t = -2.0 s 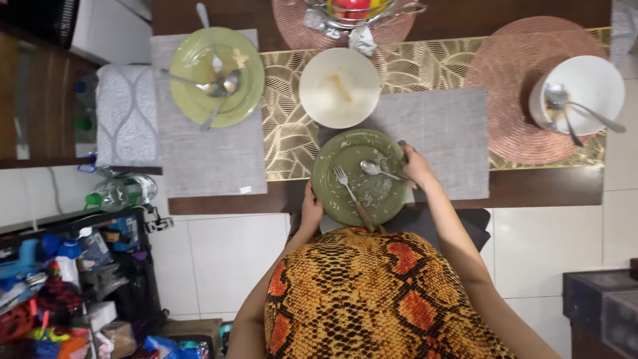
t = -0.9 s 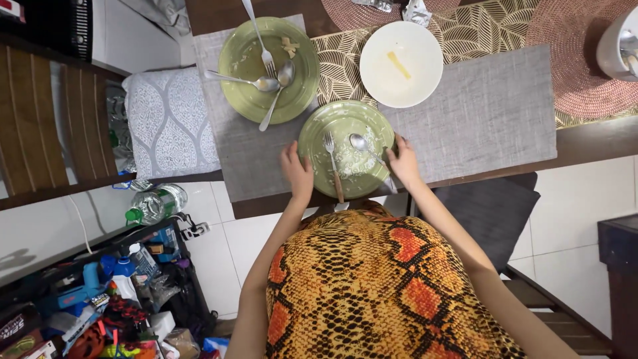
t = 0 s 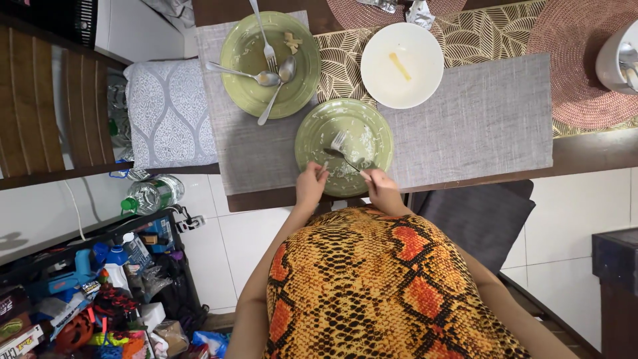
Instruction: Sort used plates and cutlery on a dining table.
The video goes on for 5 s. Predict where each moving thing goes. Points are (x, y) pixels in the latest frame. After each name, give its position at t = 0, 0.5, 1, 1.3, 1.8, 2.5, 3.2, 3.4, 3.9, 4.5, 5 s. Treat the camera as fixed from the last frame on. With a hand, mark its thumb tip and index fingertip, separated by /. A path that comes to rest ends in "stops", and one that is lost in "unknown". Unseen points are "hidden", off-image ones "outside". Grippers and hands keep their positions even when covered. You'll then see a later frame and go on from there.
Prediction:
fork with wooden handle: (326, 162) (322, 166) (327, 166) (321, 166) (326, 168) (314, 158) (318, 158) (314, 145) (325, 149) (319, 153) (326, 159)
spoon with wooden handle: (355, 168) (366, 150) (362, 153) (366, 155) (370, 161) (374, 150) (379, 149) (380, 150) (390, 150) (382, 161) (387, 159)
left hand: (328, 171)/(320, 169) (320, 177)/(313, 176) (323, 175)/(320, 172) (317, 174)/(315, 172) (324, 177)/(321, 175) (312, 168)/(313, 160) (314, 168)/(315, 161) (312, 152)/(313, 145) (322, 158)/(323, 152) (315, 160)/(317, 154) (323, 168)/(324, 163)
right hand: (366, 179)/(365, 172) (376, 162)/(377, 158) (371, 164)/(370, 160) (378, 166)/(379, 159) (381, 173)/(374, 162) (387, 165)/(387, 157) (389, 158)/(390, 154) (394, 162)/(394, 156) (400, 163)/(403, 156) (394, 179)/(396, 173) (398, 175)/(400, 169)

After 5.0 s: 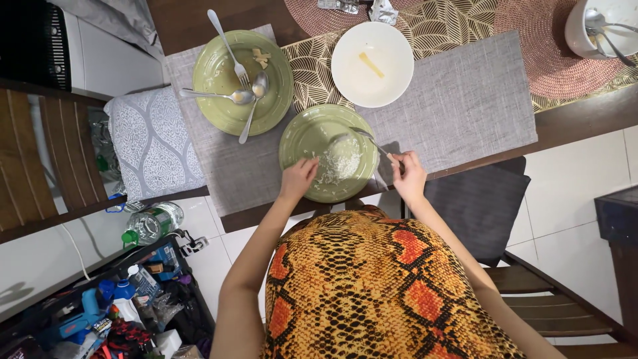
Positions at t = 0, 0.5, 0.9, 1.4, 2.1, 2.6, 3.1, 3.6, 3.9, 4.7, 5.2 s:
fork with wooden handle: (319, 157) (332, 162) (339, 183) (337, 188) (321, 196) (330, 196) (319, 194) (313, 194) (312, 179) (316, 189) (315, 187)
spoon with wooden handle: (380, 149) (381, 152) (381, 153) (383, 147) (381, 152) (376, 148) (373, 149) (372, 150) (368, 150) (362, 168) (359, 170)
left hand: (317, 166)/(317, 161) (330, 173)/(332, 166) (332, 191)/(335, 184) (332, 197)/(334, 190) (312, 203)/(315, 197) (322, 203)/(324, 197) (311, 200)/(313, 195) (306, 202)/(307, 196) (305, 187)/(307, 183) (315, 196)/(314, 192) (314, 196)/(312, 190)
right hand: (393, 163)/(394, 156) (393, 166)/(395, 159) (395, 168)/(396, 162) (400, 162)/(401, 156) (396, 165)/(397, 159) (394, 162)/(394, 155) (392, 162)/(391, 156) (389, 163)/(388, 156) (386, 163)/(386, 156) (375, 174)/(373, 167) (374, 176)/(372, 172)

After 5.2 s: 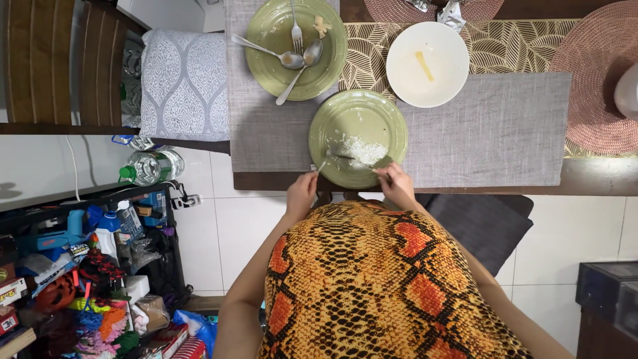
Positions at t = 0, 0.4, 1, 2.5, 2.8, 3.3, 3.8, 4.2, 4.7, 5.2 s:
fork with wooden handle: (319, 171) (314, 174) (317, 157) (324, 144) (326, 144) (335, 147) (332, 158) (324, 150) (313, 132) (321, 147)
spoon with wooden handle: (366, 167) (365, 175) (364, 172) (375, 158) (378, 156) (387, 150) (386, 149) (374, 145) (377, 129) (380, 138)
left hand: (316, 179)/(315, 173) (310, 184)/(309, 178) (315, 167)/(313, 161) (320, 153)/(320, 147) (321, 154)/(322, 147) (331, 156)/(332, 149) (326, 168)/(329, 159) (319, 163)/(320, 156) (312, 143)/(312, 135) (318, 158)/(320, 150)
right hand: (379, 176)/(378, 172) (378, 183)/(377, 178) (375, 181)/(373, 176) (386, 172)/(390, 165) (390, 171)/(393, 164) (398, 167)/(402, 161) (398, 166)/(402, 160) (386, 159)/(388, 152) (387, 143)/(389, 136) (391, 151)/(393, 145)

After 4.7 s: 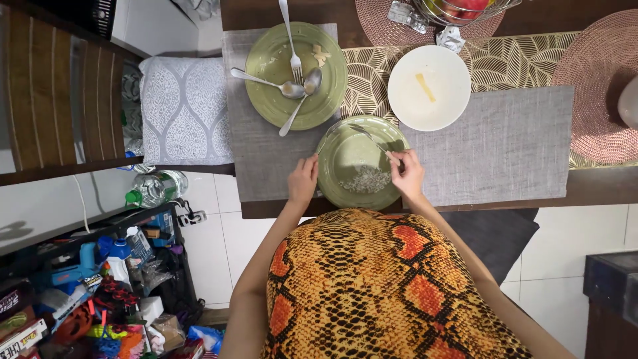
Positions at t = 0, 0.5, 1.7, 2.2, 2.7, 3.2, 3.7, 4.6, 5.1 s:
fork with wooden handle: (318, 152) (326, 166) (338, 176) (339, 178) (341, 178) (335, 177) (317, 184) (346, 178) (347, 178)
spoon with wooden handle: (381, 147) (384, 155) (388, 171) (389, 173) (387, 174) (390, 178) (384, 180) (395, 166) (375, 176)
left hand: (317, 163)/(317, 155) (323, 176)/(325, 168) (333, 184)/(336, 179) (333, 185)/(336, 180) (335, 185)/(337, 180) (329, 187)/(331, 181) (313, 193)/(313, 186) (342, 189)/(342, 181) (350, 190)/(352, 192)
right hand: (392, 159)/(394, 153) (396, 168)/(398, 162) (399, 188)/(403, 184) (399, 190)/(403, 185) (398, 190)/(402, 185) (397, 192)/(400, 186) (395, 194)/(397, 187) (406, 181)/(409, 174) (383, 188)/(382, 185)

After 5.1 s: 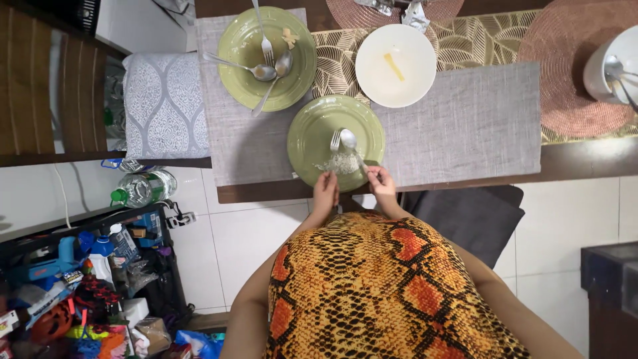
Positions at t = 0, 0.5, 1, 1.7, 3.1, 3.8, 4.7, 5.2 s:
green plate with rice: (336, 144) (336, 144) (336, 144) (336, 157) (402, 159) (438, 137) (453, 166) (453, 166)
fork with wooden handle: (331, 163) (325, 168) (305, 165) (302, 167) (363, 163) (395, 144) (411, 164) (411, 164)
spoon with wooden handle: (360, 160) (324, 163) (306, 161) (303, 165) (364, 161) (395, 141) (409, 160) (409, 160)
left hand: (335, 174)/(337, 176) (331, 176)/(330, 178) (306, 182)/(303, 169) (306, 177)/(285, 163) (357, 170)/(340, 156) (381, 163)/(381, 140) (429, 179)/(426, 148) (402, 218)/(408, 191)
right hand: (368, 171)/(367, 168) (331, 182)/(330, 172) (366, 159)/(369, 147) (375, 157)/(380, 143) (435, 167)/(441, 152) (449, 150)/(464, 129) (427, 169)/(445, 148) (407, 206)/(432, 194)

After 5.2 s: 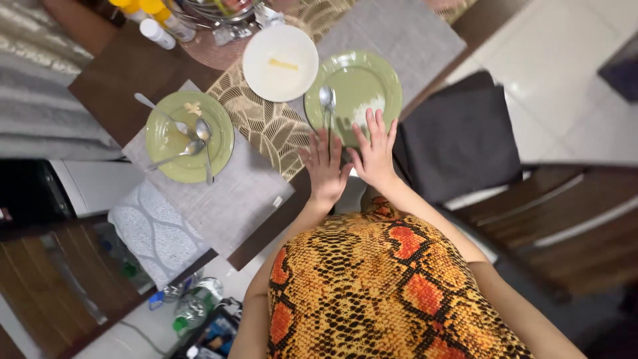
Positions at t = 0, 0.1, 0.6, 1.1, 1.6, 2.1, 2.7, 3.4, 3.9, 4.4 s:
wooden chair with dark cushion: (461, 145) (461, 145) (461, 145) (461, 145) (461, 145) (461, 145) (463, 149) (438, 150) (426, 145) (418, 138)
left hand: (354, 162)/(337, 135) (360, 169)/(348, 143) (414, 210)/(409, 189) (463, 245)/(461, 221) (487, 237)/(481, 208) (488, 257)/(490, 220) (503, 247)/(498, 235) (512, 222)/(512, 214) (498, 213)/(495, 201) (479, 197)/(474, 187)
right hand: (349, 149)/(355, 123) (357, 158)/(364, 135) (401, 198)/(409, 187) (443, 231)/(465, 219) (470, 226)/(487, 207) (529, 263)/(524, 216) (550, 231)/(560, 221) (551, 195)/(552, 183) (532, 183)/(536, 169) (510, 168)/(513, 154)

